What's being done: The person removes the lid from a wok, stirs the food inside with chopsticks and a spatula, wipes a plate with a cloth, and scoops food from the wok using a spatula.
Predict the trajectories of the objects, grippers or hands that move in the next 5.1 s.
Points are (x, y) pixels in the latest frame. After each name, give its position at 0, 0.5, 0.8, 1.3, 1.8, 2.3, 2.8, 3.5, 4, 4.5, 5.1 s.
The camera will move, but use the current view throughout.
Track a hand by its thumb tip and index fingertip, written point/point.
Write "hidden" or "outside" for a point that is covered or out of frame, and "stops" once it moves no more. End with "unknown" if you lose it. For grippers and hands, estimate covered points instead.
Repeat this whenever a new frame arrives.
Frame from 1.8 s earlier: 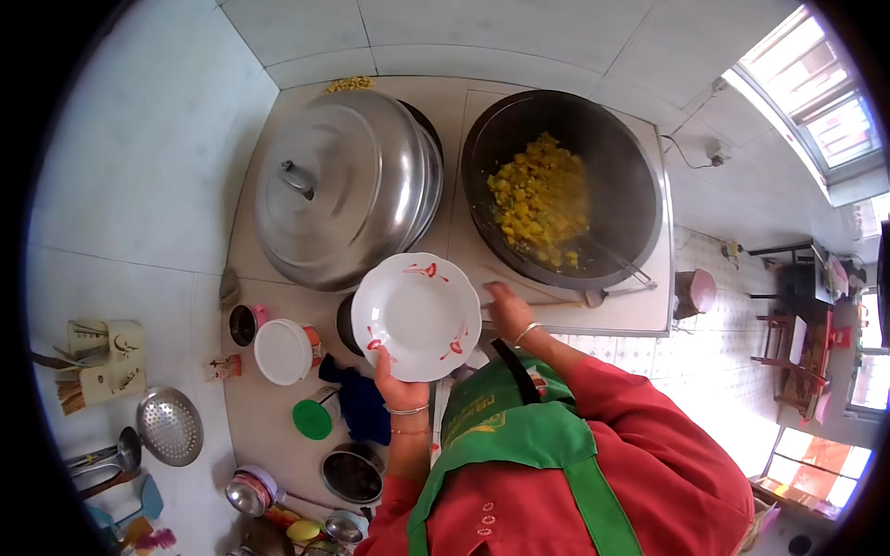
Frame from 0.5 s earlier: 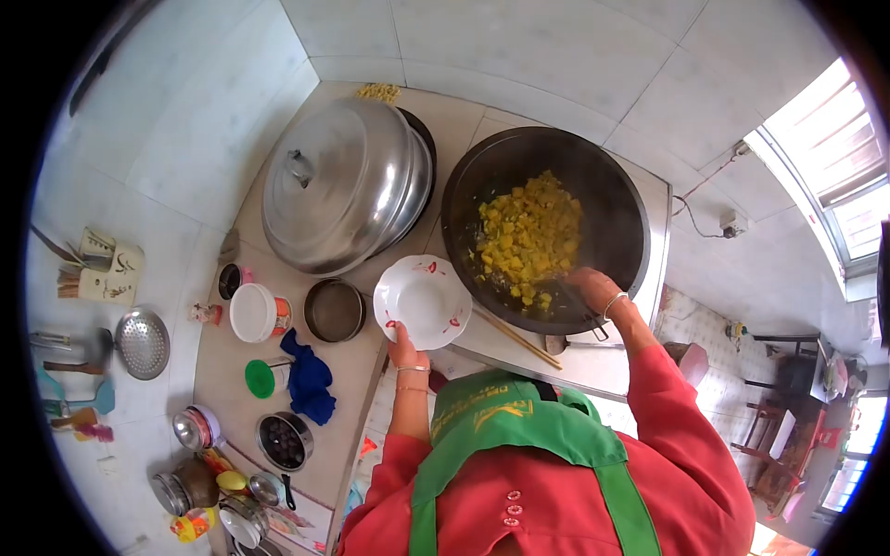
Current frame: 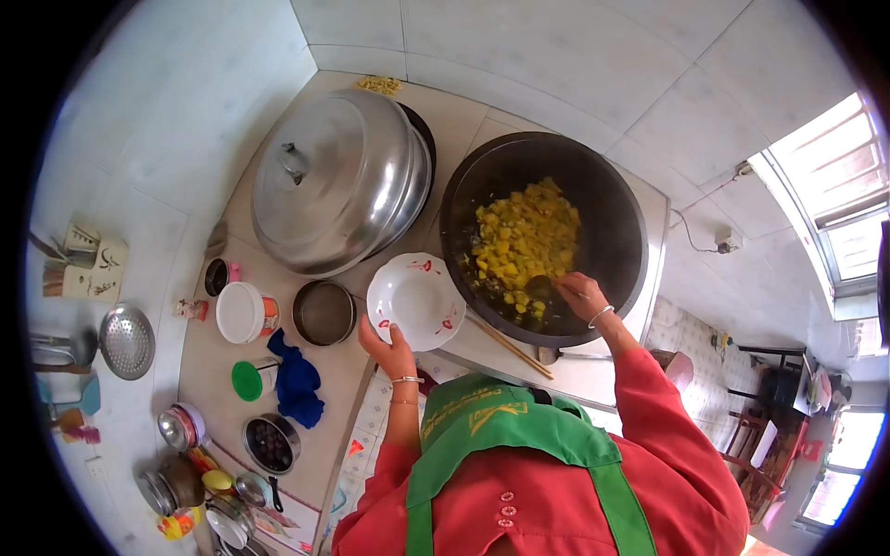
large steel wok spatula: (552, 284) (590, 227) (561, 222) (567, 237) (562, 236) (547, 234) (608, 255) (578, 211) (587, 241) (556, 246) (540, 273)
yellow stir-fried vegetable chunks: (526, 242) (526, 242) (521, 239) (521, 239) (518, 245) (516, 253) (517, 241) (517, 230) (502, 246) (504, 244) (509, 250)
left hand: (391, 326)/(369, 317) (464, 296)/(458, 284) (461, 288)/(456, 277) (464, 291)/(459, 280) (443, 299)/(441, 290) (437, 307)/(437, 301) (458, 304)/(458, 298) (502, 273)/(503, 269) (580, 254)/(593, 262) (559, 247)/(579, 254) (549, 295)/(558, 298)
right hand: (563, 291)/(558, 285) (599, 214)/(597, 211) (567, 212)/(565, 214) (579, 225)/(577, 225) (583, 225)/(578, 226) (550, 235)/(549, 227) (601, 241)/(610, 244) (573, 198)/(572, 199) (586, 242)/(585, 241) (558, 256)/(553, 247) (603, 343)/(596, 341)

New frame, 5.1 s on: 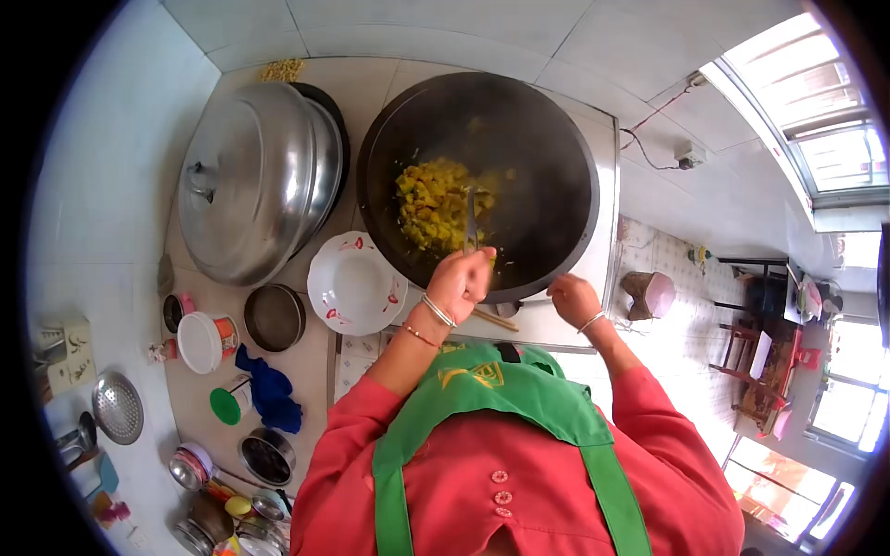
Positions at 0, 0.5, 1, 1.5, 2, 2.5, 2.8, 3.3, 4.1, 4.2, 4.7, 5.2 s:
large steel wok spatula: (470, 228) (485, 222) (447, 213) (415, 183) (424, 175) (424, 182) (413, 187) (401, 179) (408, 176) (410, 173) (412, 191) (412, 190)
small steel spatula: (527, 304) (534, 307) (546, 243) (492, 197) (484, 198) (480, 216) (509, 201) (492, 190) (497, 252) (494, 250) (480, 241) (515, 209)
yellow stir-fried vegetable chunks: (439, 204) (439, 204) (439, 204) (438, 188) (441, 183) (443, 171) stops
left hand: (482, 253)/(493, 254) (492, 259)/(503, 258) (460, 252)/(469, 241) (436, 209)/(438, 207) (432, 214)/(433, 203) (432, 225)/(433, 212) (423, 236)/(427, 220) (429, 239)/(429, 216) (440, 240)/(435, 217) (441, 235)/(434, 213) (425, 220)/(424, 208) (425, 219)/(425, 209)
right hand: (561, 289)/(553, 288) (568, 307)/(564, 302) (568, 266)/(557, 251) (498, 213)/(501, 214) (486, 208)/(483, 208) (485, 227)/(484, 224) (519, 211)/(518, 213) (497, 196)/(495, 199) (496, 251)/(497, 253) (454, 234)/(458, 233) (476, 253)/(473, 248) (528, 209)/(529, 209)

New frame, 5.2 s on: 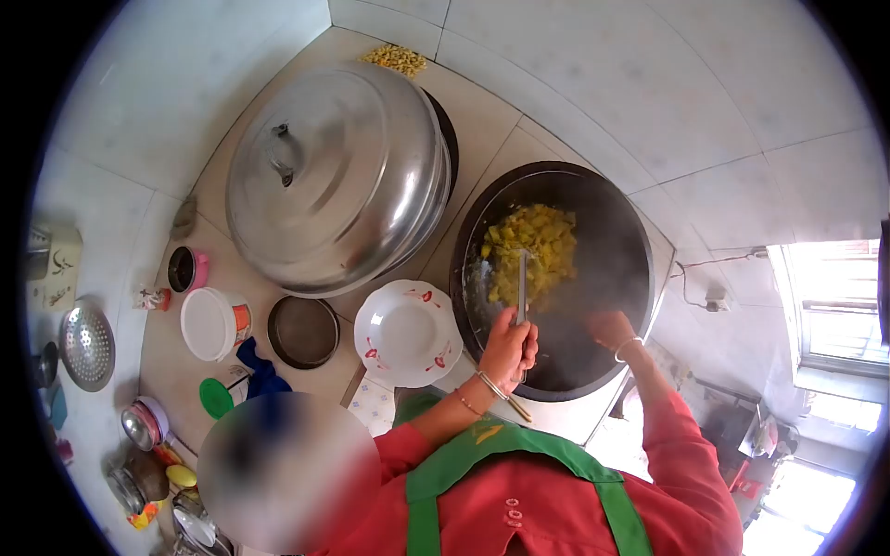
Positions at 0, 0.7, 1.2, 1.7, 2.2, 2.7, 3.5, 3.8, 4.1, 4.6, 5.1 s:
large steel wok spatula: (523, 288) (517, 285) (518, 294) (520, 313) (530, 317) (533, 313) (538, 306) (545, 307) (551, 307) (550, 310) (527, 344)
small steel spatula: (578, 318) (600, 260) (590, 261) (579, 291) (571, 305) (556, 280) (574, 312) (572, 299) (570, 303) (566, 310) (579, 313)
yellow stir-fried vegetable chunks: (528, 250) (518, 257) (509, 270) (513, 279) (514, 266) (522, 253) (531, 259) stops
left hand: (528, 324)/(527, 310) (525, 321)/(524, 308) (526, 334)/(525, 318) (531, 354)/(530, 335) (537, 356)/(539, 343) (540, 354)/(545, 346) (545, 349)/(548, 340) unknown
right hand: (591, 324)/(589, 323) (602, 280)/(600, 273) (601, 273)/(595, 267) (596, 300)/(593, 297) (584, 320)/(581, 315) (545, 297)/(544, 287) (568, 332)/(573, 326) (570, 314)/(575, 311) (542, 336)/(545, 334) (562, 318)/(566, 314) (595, 327)/(594, 321)

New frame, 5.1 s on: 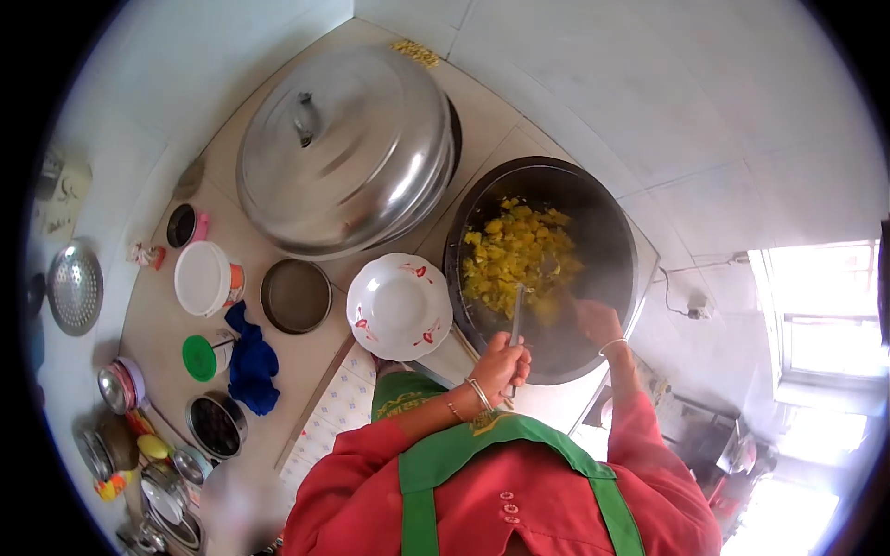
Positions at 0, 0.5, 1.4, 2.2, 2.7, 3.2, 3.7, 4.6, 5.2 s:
large steel wok spatula: (517, 314) (519, 329) (503, 343) (504, 351) (507, 346) (514, 331) (518, 337) (519, 330) (506, 328)
small steel spatula: (565, 300) (560, 296) (504, 255) (520, 260) (604, 262) (738, 361) (784, 347) (623, 270) (590, 302)
left hand: (524, 346)/(524, 341) (520, 353)/(519, 356) (515, 363)/(518, 375) (509, 366)/(511, 377) (501, 369)/(504, 373) (492, 367)/(500, 367) (505, 361)/(511, 359) (505, 357)/(511, 355) (498, 357)/(503, 353)
right hand: (580, 314)/(579, 309) (577, 309)/(578, 302) (516, 263)/(519, 261) (544, 279)/(540, 279) (649, 285)/(639, 279) (772, 329)/(766, 312) (788, 331)/(788, 314) (647, 313)/(643, 306) (605, 330)/(602, 323)

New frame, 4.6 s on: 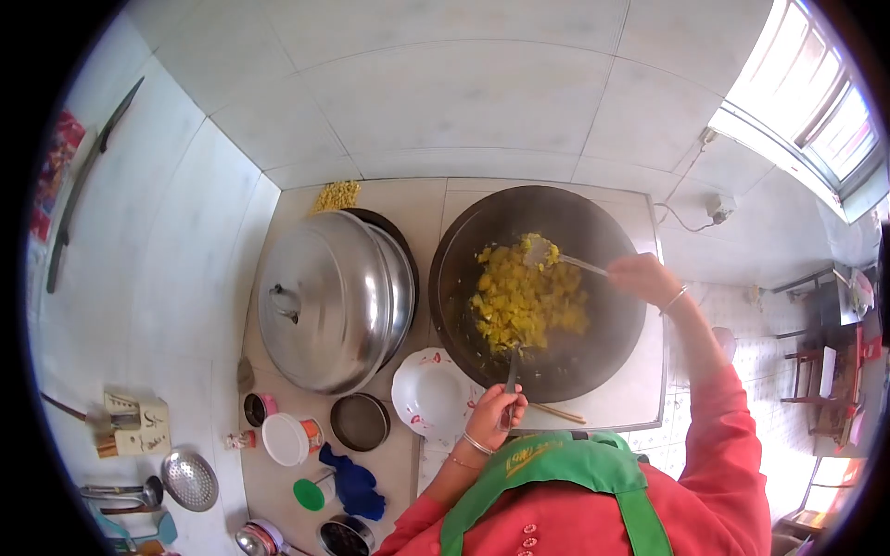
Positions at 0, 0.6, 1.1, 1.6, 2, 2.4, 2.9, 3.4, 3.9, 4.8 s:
large steel wok spatula: (513, 367) (499, 372) (491, 356) (489, 353) (486, 344) (489, 340) (503, 341) (512, 350) (522, 352) (512, 357)
small steel spatula: (567, 260) (574, 300) (531, 334) (542, 305) (576, 282) (546, 291) (560, 282) (567, 294) (561, 305) (565, 310)
left hand: (513, 395)/(519, 390) (505, 398)/(509, 392) (502, 388)/(506, 379) (501, 384)/(504, 375) (500, 375)/(503, 366) (503, 371)/(507, 363) (503, 367)/(517, 367) (517, 370)/(537, 372) (513, 378)/(527, 367) (504, 388)/(518, 371)
right hand: (615, 281)/(612, 276) (602, 315)/(598, 310) (547, 338)/(540, 335) (558, 312)/(556, 309) (585, 284)/(586, 285) (556, 298)/(553, 294) (588, 309)/(585, 298) (605, 320)/(595, 308) stops

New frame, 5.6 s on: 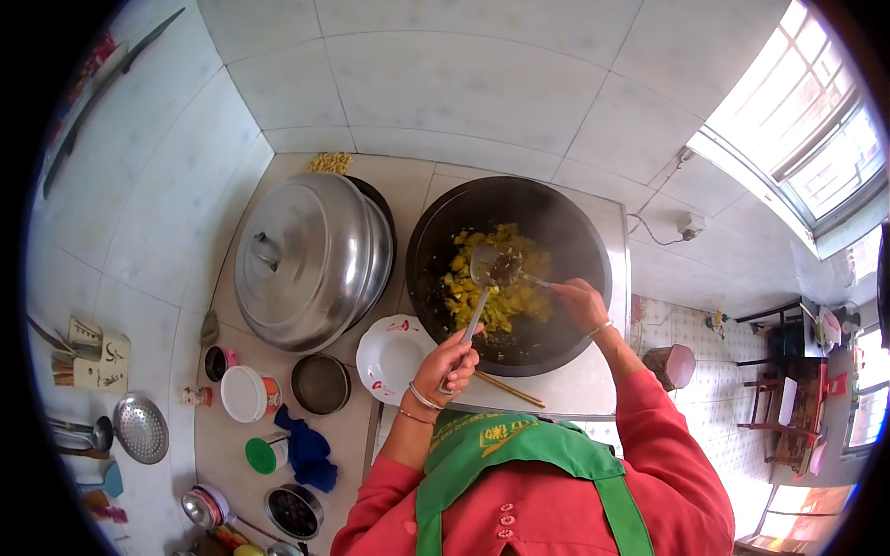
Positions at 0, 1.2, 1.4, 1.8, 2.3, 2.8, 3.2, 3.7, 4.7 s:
large steel wok spatula: (476, 311) (477, 305) (475, 304) (473, 303) (462, 291) (473, 280) (472, 283) (469, 277) (459, 283)
small steel spatula: (530, 278) (541, 266) (533, 269) (532, 271) (561, 280) (537, 259) (534, 243) (529, 246) (526, 240)
left hand: (467, 344)/(480, 329) (467, 336)/(480, 321) (466, 336)/(480, 320) (465, 334)/(477, 319) (461, 330)/(468, 313) (471, 332)/(463, 307) (468, 327)/(463, 304) (468, 324)/(463, 301) (460, 328)/(455, 302)
right hand: (566, 296)/(557, 287) (571, 295)/(567, 289) (563, 291)/(559, 286) (564, 290)/(560, 284) (590, 295)/(587, 288) (561, 277)/(550, 268) (568, 263)/(559, 252) (554, 265)/(547, 257) (562, 258)/(558, 255)

